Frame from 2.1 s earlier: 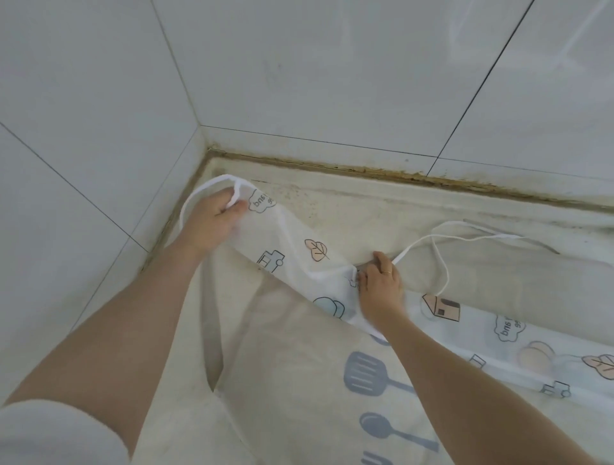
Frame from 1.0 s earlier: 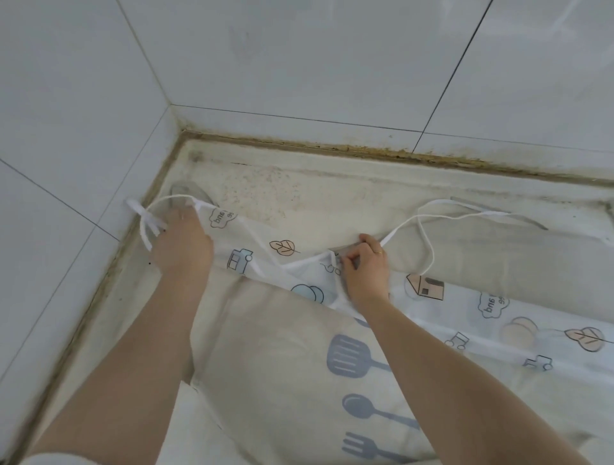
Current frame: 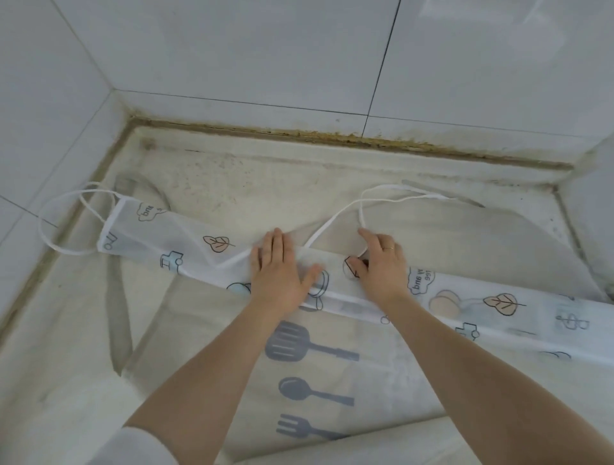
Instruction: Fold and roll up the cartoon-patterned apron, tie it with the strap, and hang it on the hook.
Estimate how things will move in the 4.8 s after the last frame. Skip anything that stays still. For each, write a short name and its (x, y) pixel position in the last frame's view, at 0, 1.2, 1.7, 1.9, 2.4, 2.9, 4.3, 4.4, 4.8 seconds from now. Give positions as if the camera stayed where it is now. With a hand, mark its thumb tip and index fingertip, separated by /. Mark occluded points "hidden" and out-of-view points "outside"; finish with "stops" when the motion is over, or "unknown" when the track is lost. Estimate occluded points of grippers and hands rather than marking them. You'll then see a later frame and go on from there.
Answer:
white cartoon-patterned apron: (341, 283) (349, 293) (337, 293) (351, 292) (366, 297) (344, 316) (310, 316) stops
left hand: (316, 260)/(284, 227) (306, 286)/(279, 239) (400, 323)/(408, 298) (488, 315)/(483, 297) (508, 320)/(529, 300) (519, 345)/(481, 323) (495, 349)/(470, 313) (494, 353)/(465, 319) (471, 344)/(464, 311)
right hand: (355, 254)/(362, 228) (384, 278)/(384, 251) (458, 296)/(475, 266) (506, 313)/(483, 279) (588, 326)/(575, 302) (595, 332)/(586, 300) (484, 325)/(464, 320) (484, 333)/(466, 320) (535, 334)/(523, 317)

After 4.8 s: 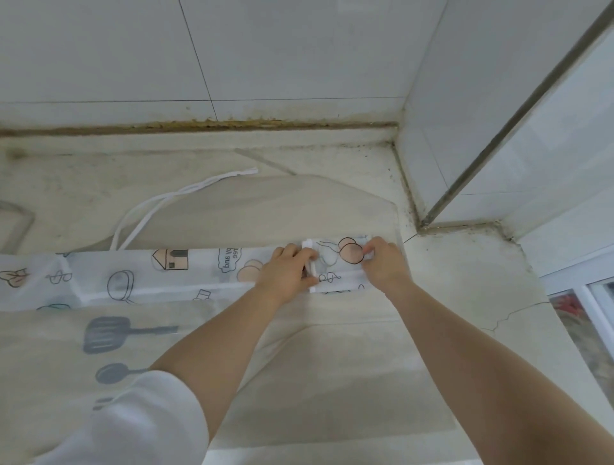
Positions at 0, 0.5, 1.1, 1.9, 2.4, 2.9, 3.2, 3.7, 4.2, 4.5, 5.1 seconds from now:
white cartoon-patterned apron: (173, 276) (150, 276) (116, 279) (114, 270) (100, 270) (110, 272) (141, 253) (155, 239) (144, 241) (147, 240) (159, 239)
left hand: (317, 276)/(315, 253) (300, 290)/(299, 266) (254, 287)/(248, 257) (249, 280)/(249, 271) (163, 279)/(164, 291) (175, 284)/(173, 282) (183, 286)/(181, 278) (168, 272)/(163, 244) (147, 236)/(157, 229) (180, 265)/(166, 225) (198, 287)/(169, 224)
right hand: (371, 260)/(365, 249) (286, 239)/(291, 230) (247, 269)/(244, 268) (261, 235)/(254, 215) (181, 253)/(190, 248) (204, 248)/(213, 240) (218, 267)/(198, 267) (191, 252)/(196, 255) (177, 252)/(191, 251) (198, 245)/(188, 238) (174, 242)/(177, 224)

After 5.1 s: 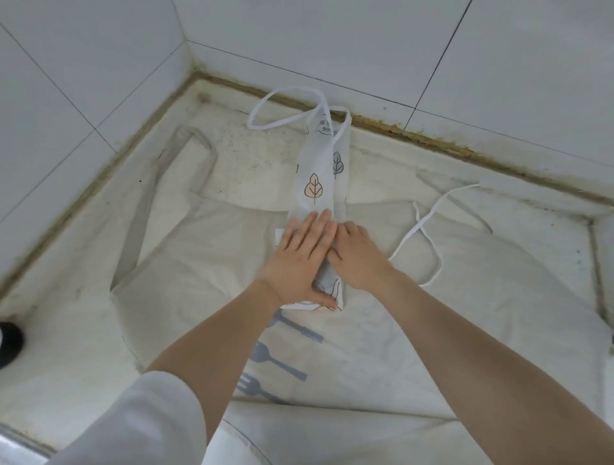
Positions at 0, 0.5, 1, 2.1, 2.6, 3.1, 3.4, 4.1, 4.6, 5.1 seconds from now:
white cartoon-patterned apron: (315, 235) (317, 240) (313, 241) (327, 210) (328, 212) (331, 212) (328, 214) (304, 235) (315, 280) (316, 290)
left hand: (341, 304)/(328, 223) (339, 298)/(310, 228) (288, 256)/(304, 237) (307, 228)/(298, 193) (344, 176)/(333, 187) (337, 191)/(324, 172) (334, 194)/(336, 179) (269, 218)/(269, 191) (298, 272)/(307, 255) (300, 274)/(315, 264)
right hand: (327, 244)/(331, 225) (336, 250)/(333, 231) (334, 306)/(325, 252) (342, 227)/(358, 192) (334, 178)/(332, 189) (345, 188)/(358, 184) (336, 187)/(334, 175) (348, 224)/(355, 252) (345, 269)/(334, 276) (361, 273)/(353, 265)

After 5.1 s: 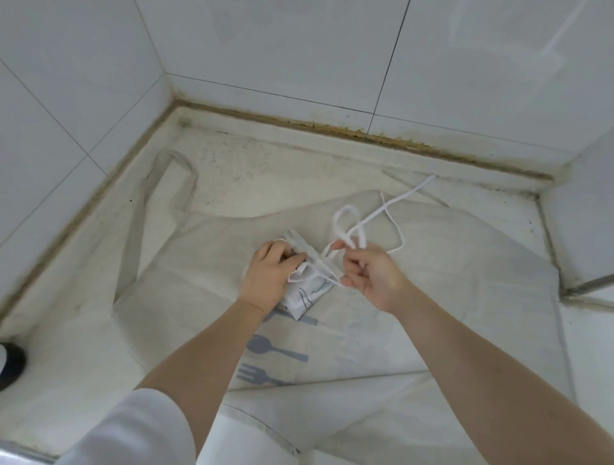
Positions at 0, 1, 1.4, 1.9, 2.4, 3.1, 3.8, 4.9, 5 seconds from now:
white cartoon-patterned apron: (305, 278) (284, 275) (303, 241) (325, 225) (362, 238) (342, 245) (350, 262) (351, 273) (350, 273)
left hand: (290, 266)/(302, 257) (316, 306)/(304, 246) (302, 233)/(298, 212) (313, 210)/(319, 203) (334, 206)/(350, 216) (322, 228)/(337, 247) (331, 268)/(328, 238) (335, 281)/(346, 268) (333, 286)/(353, 268)
right hand: (343, 256)/(335, 249) (339, 268)/(341, 289) (362, 241)/(362, 254) (364, 213)/(354, 217) (405, 214)/(391, 221) (364, 257)/(353, 249) (345, 298)/(341, 290) (357, 284)/(347, 269) (358, 285)/(351, 269)

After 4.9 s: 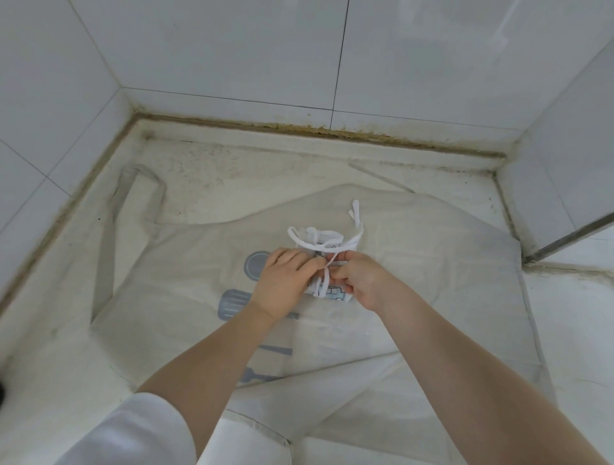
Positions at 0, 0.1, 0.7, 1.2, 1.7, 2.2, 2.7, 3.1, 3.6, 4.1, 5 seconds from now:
white cartoon-patterned apron: (324, 266) (324, 266) (328, 264) (328, 264) (329, 262) (330, 267) (336, 264) (337, 266) (338, 266) (344, 265) (345, 268)
left hand: (310, 275)/(320, 261) (309, 280)/(326, 261) (321, 268)/(314, 261) (324, 269)/(320, 270) (337, 282)/(331, 280) (316, 259)/(321, 261) (355, 289)/(344, 274) (338, 275)/(336, 268) (335, 277)/(330, 279) (338, 282)/(329, 280) (342, 285)/(333, 279)
right hand: (331, 275)/(320, 262) (333, 276)/(324, 261) (326, 272)/(325, 255) (328, 283)/(318, 263) (337, 278)/(343, 263) (345, 273)/(345, 276) (347, 283)/(350, 282) (349, 282)/(354, 281) (356, 254)/(341, 257) (365, 250)/(388, 265) (391, 228)/(387, 217)

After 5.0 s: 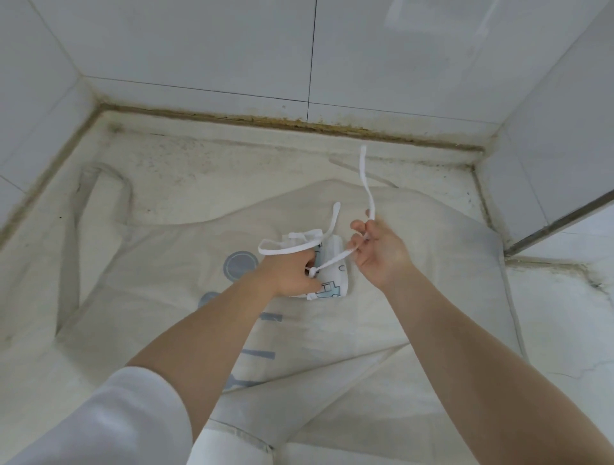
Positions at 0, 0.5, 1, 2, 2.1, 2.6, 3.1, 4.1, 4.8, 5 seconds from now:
white cartoon-patterned apron: (319, 266) (312, 267) (316, 265) (321, 253) (332, 237) (355, 286) (362, 289) (371, 284) (368, 279) (379, 290)
left hand: (316, 284)/(307, 277) (316, 270)/(310, 272) (327, 285)/(302, 227) (322, 265)/(310, 240) (323, 252)/(314, 232) (310, 282)/(298, 287) (344, 265)/(344, 262) (363, 280)/(375, 264) (404, 271)/(388, 279) (392, 251)/(395, 271)
right hand: (366, 224)/(362, 213) (306, 268)/(307, 259) (331, 256)/(324, 260) (343, 261)/(349, 225) (356, 252)/(351, 217) (381, 292)/(367, 295) (338, 280)/(372, 298) (399, 259)/(379, 275) (393, 247)/(410, 264) (408, 203)/(388, 218)

